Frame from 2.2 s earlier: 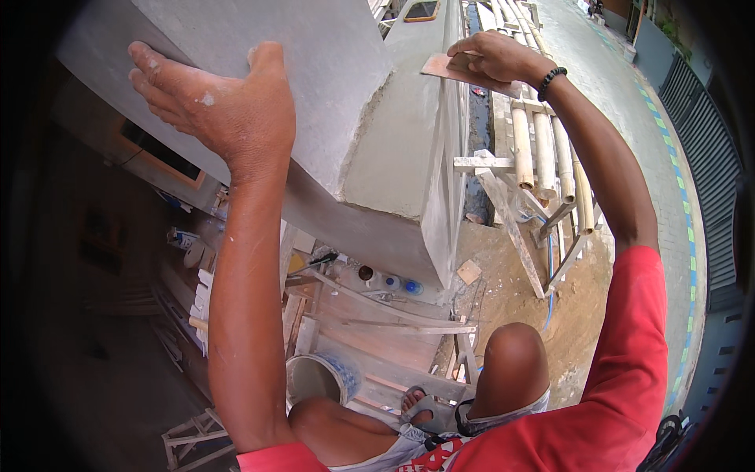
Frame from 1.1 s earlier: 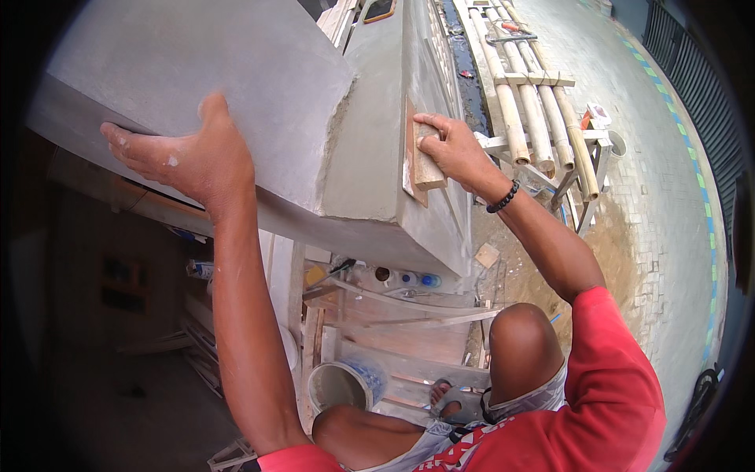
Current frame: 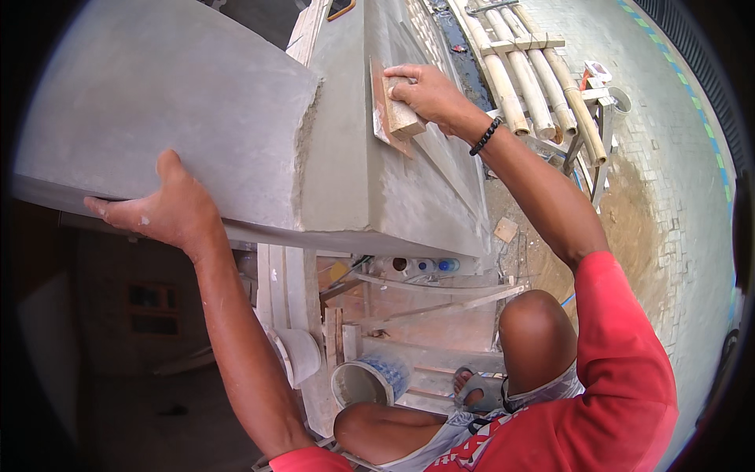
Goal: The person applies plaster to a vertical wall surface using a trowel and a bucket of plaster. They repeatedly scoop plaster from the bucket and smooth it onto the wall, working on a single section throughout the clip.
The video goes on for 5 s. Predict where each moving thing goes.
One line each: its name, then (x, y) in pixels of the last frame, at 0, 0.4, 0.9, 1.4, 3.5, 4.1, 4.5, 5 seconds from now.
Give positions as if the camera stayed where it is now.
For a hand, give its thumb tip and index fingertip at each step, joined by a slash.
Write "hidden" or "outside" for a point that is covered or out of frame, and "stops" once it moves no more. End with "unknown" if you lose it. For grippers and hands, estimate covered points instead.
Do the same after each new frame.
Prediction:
wooden-handled plastering trowel: (396, 109) (429, 116) (438, 202) (416, 194) (419, 219) (396, 199) (450, 134) (373, 177)
right hand: (398, 100)/(388, 85) (421, 102)/(402, 85) (441, 180)/(405, 164) (429, 182)/(392, 160) (445, 226)/(403, 212) (429, 215)/(385, 190) (468, 134)/(430, 85) (391, 166)/(375, 168)

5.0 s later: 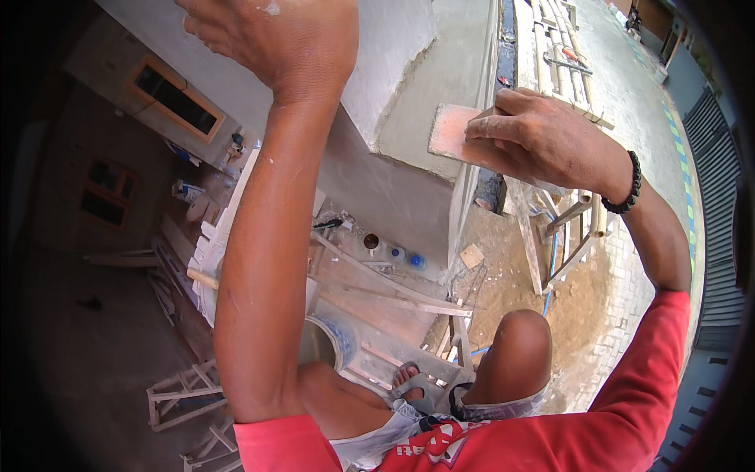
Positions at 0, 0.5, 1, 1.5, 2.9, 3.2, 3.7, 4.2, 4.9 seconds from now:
wooden-handled plastering trowel: (474, 139) (511, 157) (486, 191) (478, 136) (485, 91) (500, 147) (501, 140) (530, 127) (523, 27)
right hand: (497, 140)/(479, 133) (522, 148)/(511, 117) (495, 187)/(487, 157) (494, 133)/(480, 103) (496, 80)/(482, 58) (505, 138)/(492, 109) (507, 128)/(492, 105) (537, 113)/(526, 95) (527, 22)/(509, 0)

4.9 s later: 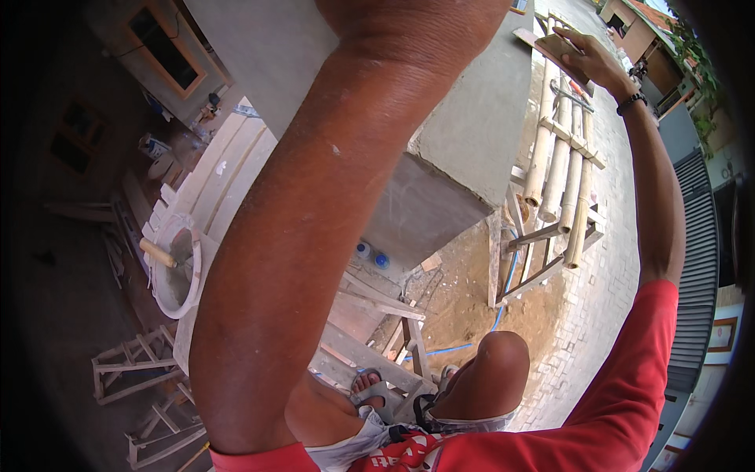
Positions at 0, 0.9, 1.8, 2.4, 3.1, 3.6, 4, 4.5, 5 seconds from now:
wooden-handled plastering trowel: (557, 57) (547, 69) (557, 49) (554, 51) (530, 64) (526, 84) (529, 99) (572, 78) (549, 86)
right hand: (564, 54)/(552, 28) (559, 62)/(541, 37) (562, 41)/(549, 20) (563, 41)/(547, 29) (536, 57)/(536, 57) (535, 73)/(533, 62) (532, 93)/(531, 80) (579, 74)/(577, 54) (548, 70)/(531, 49)

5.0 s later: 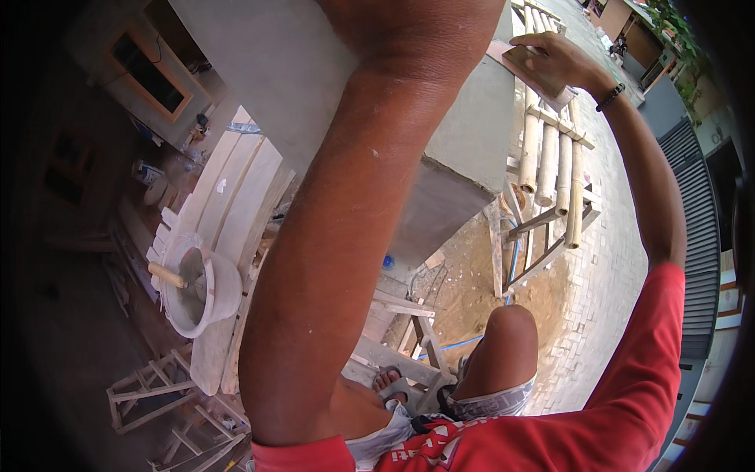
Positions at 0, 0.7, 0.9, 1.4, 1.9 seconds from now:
wooden-handled plastering trowel: (531, 73) (537, 76) (512, 122) (528, 76) hidden
right hand: (529, 59)/(510, 40) (538, 62)/(524, 45) (526, 111)/(503, 90) (530, 57)/(528, 53) (482, 56)/(484, 64)

